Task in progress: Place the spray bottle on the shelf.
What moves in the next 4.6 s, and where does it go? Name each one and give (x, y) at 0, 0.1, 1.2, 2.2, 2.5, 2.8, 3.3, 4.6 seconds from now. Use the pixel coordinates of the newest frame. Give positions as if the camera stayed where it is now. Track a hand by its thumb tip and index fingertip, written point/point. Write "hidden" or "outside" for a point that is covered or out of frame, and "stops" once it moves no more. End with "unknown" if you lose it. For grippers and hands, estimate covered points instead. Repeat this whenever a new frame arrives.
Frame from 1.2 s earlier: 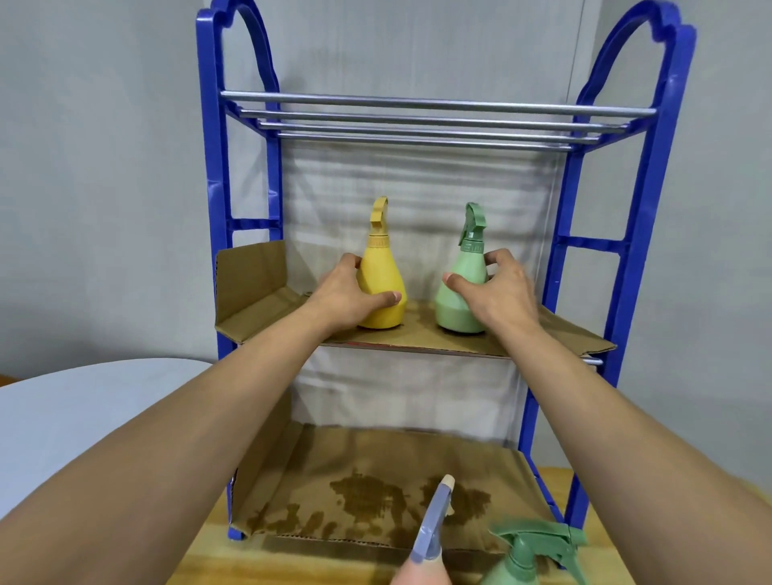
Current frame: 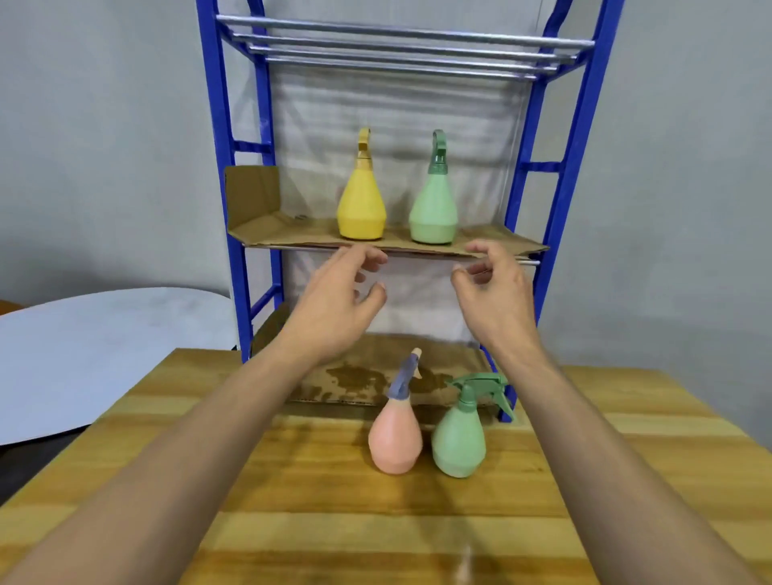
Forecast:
pink spray bottle with purple nozzle: (396, 428) (396, 428) (391, 429) (358, 358) (353, 351) stops
green spray bottle: (460, 434) (460, 434) (445, 429) (424, 355) stops
left hand: (381, 282)/(386, 259) (384, 320)/(388, 296) (401, 445)/(379, 404) (371, 374)/(349, 338) (366, 364)/(343, 331) (367, 362)/(345, 331) (368, 364)/(346, 330) (357, 376)/(332, 335)
right hand: (456, 267)/(462, 246) (456, 296)/(462, 274) (430, 439)/(462, 405) (407, 361)/(428, 334) (406, 355)/(428, 328) (411, 357)/(432, 333) (412, 357)/(433, 332) (412, 373)/(447, 343)

